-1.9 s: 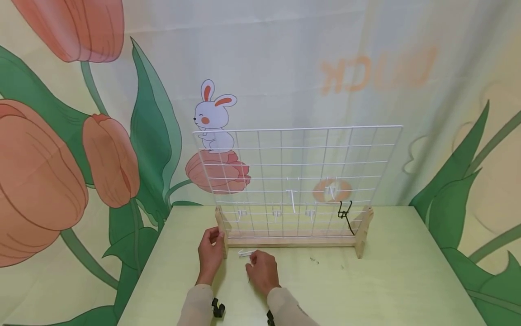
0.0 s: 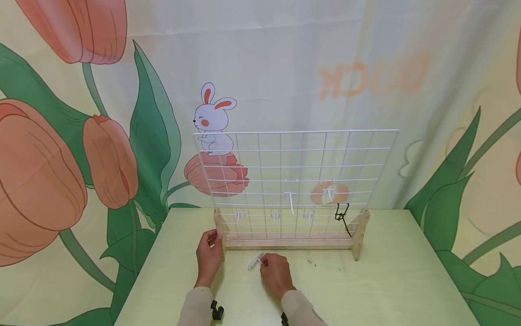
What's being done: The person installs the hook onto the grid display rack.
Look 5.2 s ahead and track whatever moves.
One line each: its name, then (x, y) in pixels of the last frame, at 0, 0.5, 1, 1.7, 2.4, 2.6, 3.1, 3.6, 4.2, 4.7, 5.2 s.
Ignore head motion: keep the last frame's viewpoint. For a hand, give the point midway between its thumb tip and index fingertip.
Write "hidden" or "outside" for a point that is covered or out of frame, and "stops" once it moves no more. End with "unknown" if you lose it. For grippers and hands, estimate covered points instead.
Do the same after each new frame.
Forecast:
white wire hook: (256, 260) (258, 261) (262, 257) (259, 246) (256, 228) (253, 221) (250, 202) (252, 192) (252, 186) (253, 190) (252, 195)
right hand: (261, 255) (264, 253) (265, 248) (262, 239) (258, 222) (256, 216) (254, 198) (254, 191) (254, 186) (250, 189) (248, 196)

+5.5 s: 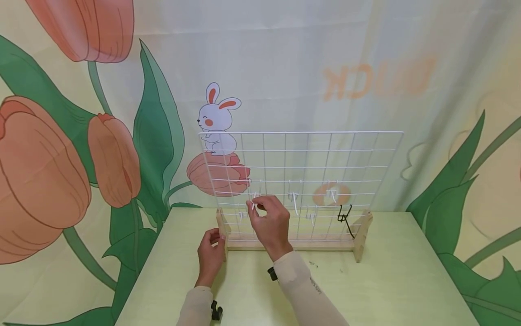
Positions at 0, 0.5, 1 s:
right hand: (251, 199) (252, 204) (256, 217)

